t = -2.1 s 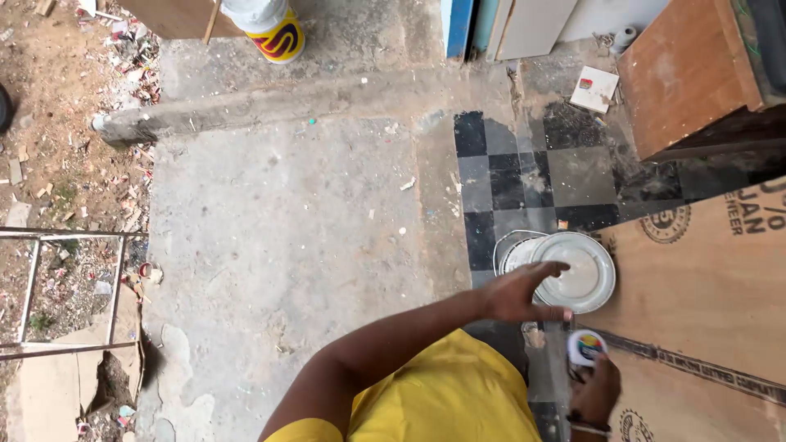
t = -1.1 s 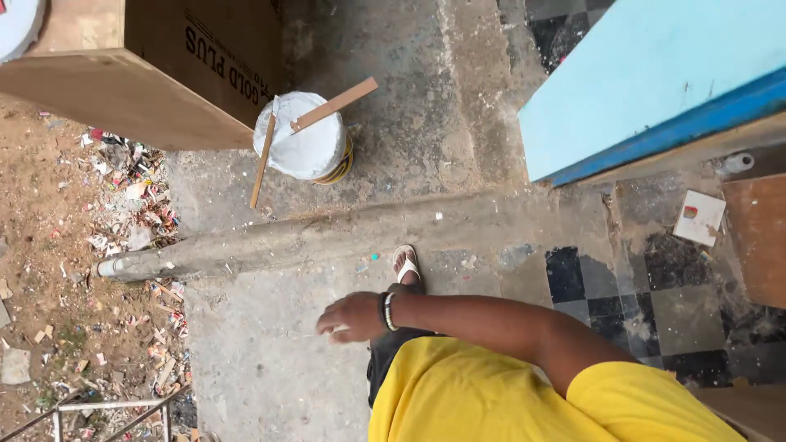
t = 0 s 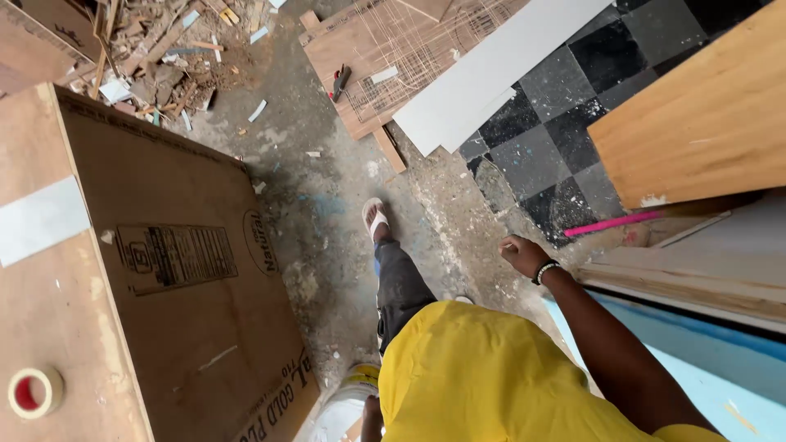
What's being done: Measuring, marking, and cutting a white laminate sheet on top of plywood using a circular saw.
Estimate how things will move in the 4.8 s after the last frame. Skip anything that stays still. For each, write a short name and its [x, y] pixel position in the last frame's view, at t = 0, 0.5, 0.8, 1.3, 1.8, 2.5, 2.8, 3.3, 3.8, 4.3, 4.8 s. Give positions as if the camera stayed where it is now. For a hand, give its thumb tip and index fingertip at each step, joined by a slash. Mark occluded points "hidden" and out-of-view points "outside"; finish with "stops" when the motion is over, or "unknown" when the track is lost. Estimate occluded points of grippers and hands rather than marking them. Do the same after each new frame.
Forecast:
white and blue tape measure: hidden [224, 114] outside outside outside outside outside [454, 5] [466, 10] stops
long white laminate sheet: [497, 68] [497, 68] [497, 68] [497, 68] [497, 68] [497, 68] [497, 68] [513, 61] [544, 51] [540, 23] [569, 11]
left hand: [396, 384]/[385, 382] [245, 120]/[233, 132] outside outside outside outside outside [454, 18]/[467, 18] [504, 33]/[496, 40] [513, 20]/[504, 35] [490, 67]/[484, 71]
right hand: [500, 253]/[504, 248] [466, 116]/[469, 125] [452, 134]/[458, 145] outside [417, 78]/[408, 88] outside [381, 64]/[378, 75] [426, 125]/[416, 144] [425, 58]/[427, 63] [419, 42]/[420, 45] [410, 56]/[414, 57]

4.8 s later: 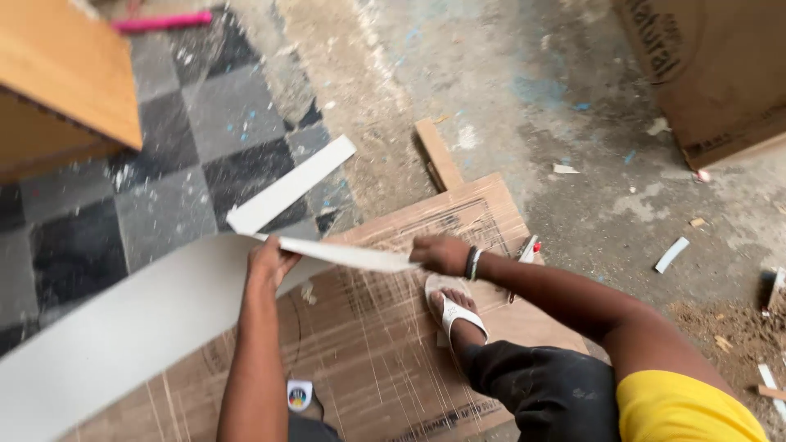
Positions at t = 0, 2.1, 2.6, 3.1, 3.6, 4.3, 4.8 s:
long white laminate sheet: [117, 331] [167, 415] [224, 382] [256, 372] [376, 313] [332, 368] [332, 368]
left hand: [276, 237]/[288, 241] [402, 324]/[410, 322] [384, 318]/[393, 320] [390, 315]/[401, 319] [387, 339]/[389, 338] [451, 346]/[384, 347] [455, 345]/[388, 347]
right hand: [421, 263]/[414, 258] [489, 220]/[506, 219] [497, 234]/[509, 241] [760, 344]/[773, 351] [467, 310]/[474, 300] [613, 325]/[623, 313] [508, 268]/[524, 269]

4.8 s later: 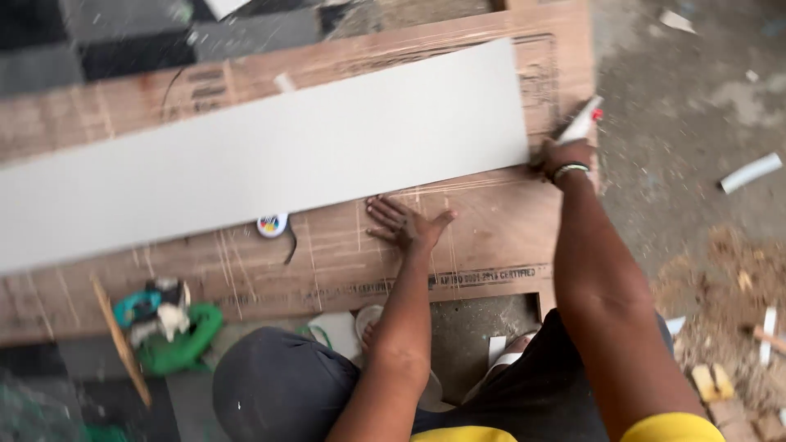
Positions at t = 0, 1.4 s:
hand plane with red knobs: [580, 126] [621, 219]
left hand: [454, 211]/[378, 195] [287, 228]/[239, 221]
right hand: [547, 141]/[565, 149] [567, 176]/[578, 154]

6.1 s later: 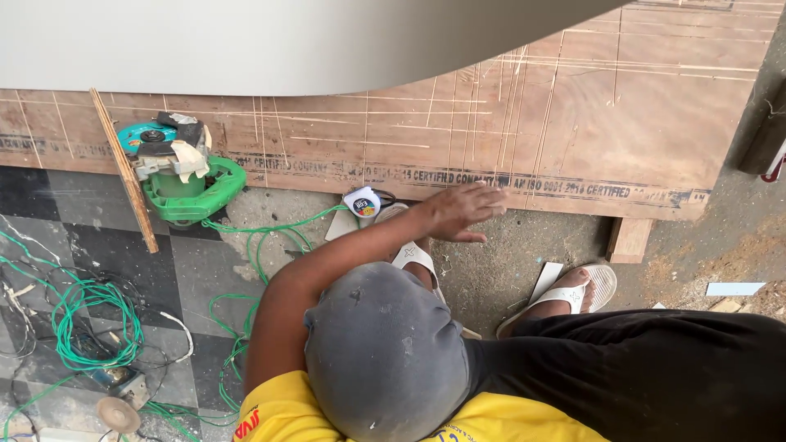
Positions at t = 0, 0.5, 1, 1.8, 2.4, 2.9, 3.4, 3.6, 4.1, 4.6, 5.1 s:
white and blue tape measure: [362, 203] [362, 203] [362, 203] [355, 212] [365, 192] [396, 178] [577, 126] [569, 119] [563, 123] [781, 52] [701, 59]
long white laminate sheet: hidden hidden [333, 48] [274, 41] [261, 37] stops
left hand: [487, 240]/[505, 206] [484, 287]/[506, 264] [464, 211]/[466, 201] [371, 219]/[350, 185] [366, 187]/[355, 171] [393, 185]/[377, 140] [532, 127]/[523, 93] [521, 117]/[512, 108] [521, 94]/[509, 93] outside outside

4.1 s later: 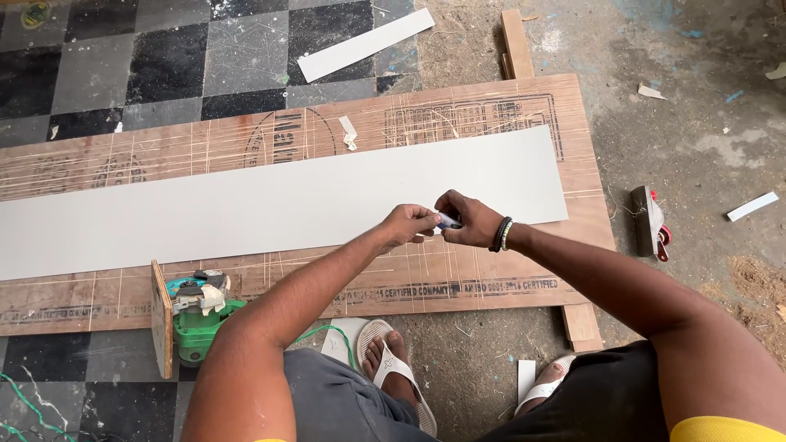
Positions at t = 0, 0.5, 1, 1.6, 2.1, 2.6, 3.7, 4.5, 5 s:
white and blue tape measure: [448, 221] [577, 171] [537, 182] [500, 194] [565, 188] [481, 193] [535, 198] [540, 199] [532, 196]
left hand: [439, 218]/[435, 220] [202, 151]/[209, 153] [223, 197]/[228, 198] [316, 192]/[318, 197] [204, 225]/[214, 227] [204, 213]/[213, 214] [163, 246]/[172, 248] [168, 248]/[177, 249] [171, 246]/[182, 249]
right hand: [443, 232]/[441, 208] [566, 172]/[576, 170] [529, 184]/[536, 186] [491, 196]/[501, 200] [560, 190]/[563, 188] [477, 195]/[482, 199] [533, 200]/[538, 203] [540, 201]/[544, 202] unknown

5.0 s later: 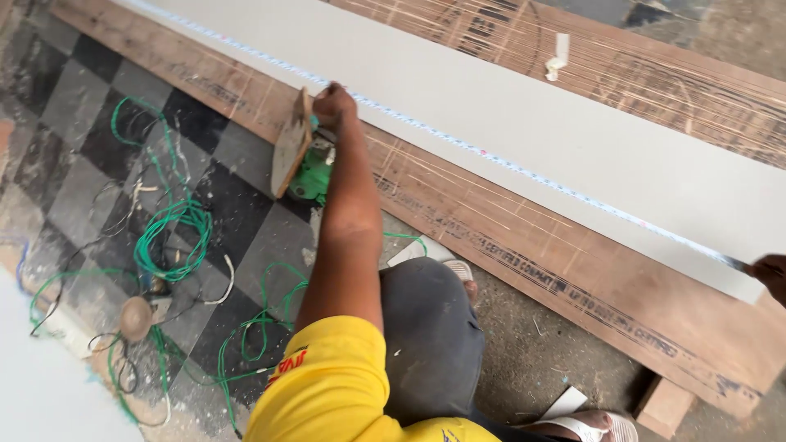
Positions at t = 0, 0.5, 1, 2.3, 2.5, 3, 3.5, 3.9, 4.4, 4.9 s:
white and blue tape measure: [730, 255] [718, 244] [710, 232] [716, 258] [715, 259] [742, 260] [742, 268] [759, 285] [725, 330] [727, 346]
long white laminate sheet: [448, 96] [448, 96] [448, 96] [448, 96] [448, 96] [448, 96] [546, 131] [534, 141] [546, 160] [525, 171]
left hand: [331, 82]/[337, 91] [344, 79]/[353, 86] [404, 68]/[403, 73] [514, 212]/[519, 186] [517, 212]/[529, 193] [523, 248]/[550, 199] [523, 260]/[547, 204] [530, 268]/[545, 222] [541, 299]/[541, 270] [614, 371]/[624, 343]

